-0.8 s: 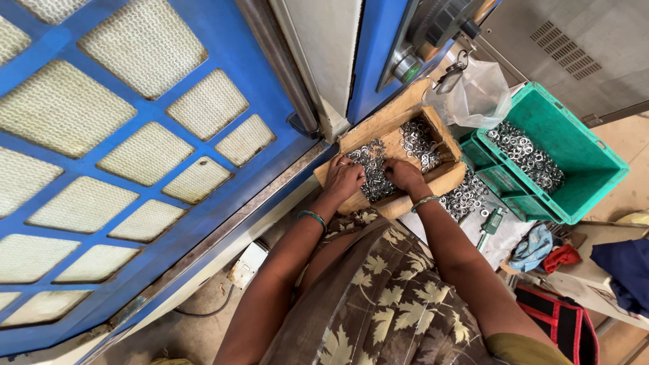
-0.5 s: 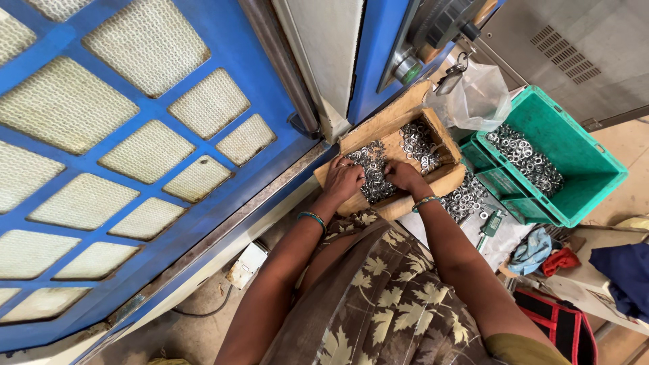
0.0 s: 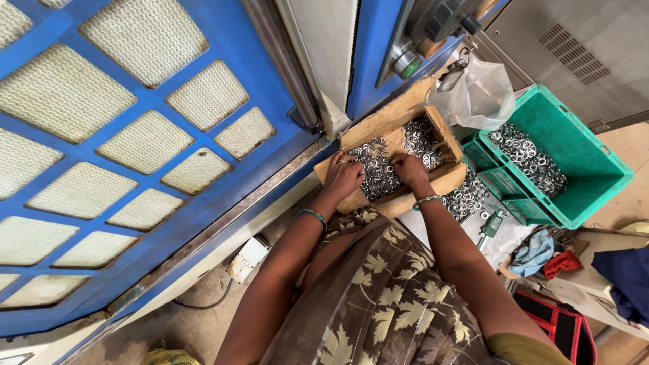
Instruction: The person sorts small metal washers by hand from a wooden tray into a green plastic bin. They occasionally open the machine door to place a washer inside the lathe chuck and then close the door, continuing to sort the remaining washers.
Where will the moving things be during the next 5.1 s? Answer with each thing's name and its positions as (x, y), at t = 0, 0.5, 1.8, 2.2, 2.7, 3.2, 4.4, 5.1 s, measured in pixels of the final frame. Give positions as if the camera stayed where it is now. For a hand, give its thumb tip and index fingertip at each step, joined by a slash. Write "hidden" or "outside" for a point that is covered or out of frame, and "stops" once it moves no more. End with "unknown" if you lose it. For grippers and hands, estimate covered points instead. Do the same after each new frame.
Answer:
small bunch of metal washers: hidden (392, 167) (408, 166) (470, 200) (459, 202) hidden hidden hidden
small metal washer: hidden hidden hidden hidden hidden (379, 177) (399, 168) (398, 165)
left hand: (363, 178)/(360, 174) (363, 177)/(359, 174) (362, 176)/(359, 174) (360, 169)/(360, 172) (368, 174)/(366, 173) (374, 174)/(371, 175) (372, 177)/(364, 178) (204, 79)/(174, 64)
right hand: (393, 164)/(394, 161) (390, 168)/(391, 160) (414, 158)/(409, 160) (482, 185)/(473, 183) (458, 187)/(455, 190) (380, 173)/(377, 173) (398, 164)/(395, 159) (395, 163)/(397, 159)

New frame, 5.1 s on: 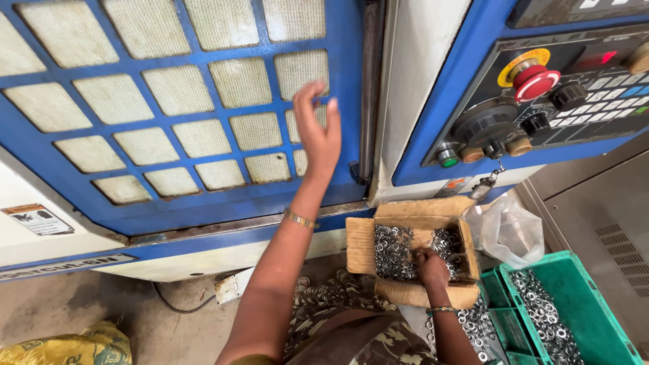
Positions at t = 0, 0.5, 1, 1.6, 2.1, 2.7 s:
blue sliding machine door: (240, 82) (240, 82) (241, 83) (238, 81) (239, 82) (221, 85)
left hand: (332, 102)/(322, 86) (382, 60)/(373, 54) (380, 64)/(368, 60) (381, 66)/(365, 60) (383, 68)/(371, 71) (364, 75)/(352, 78)

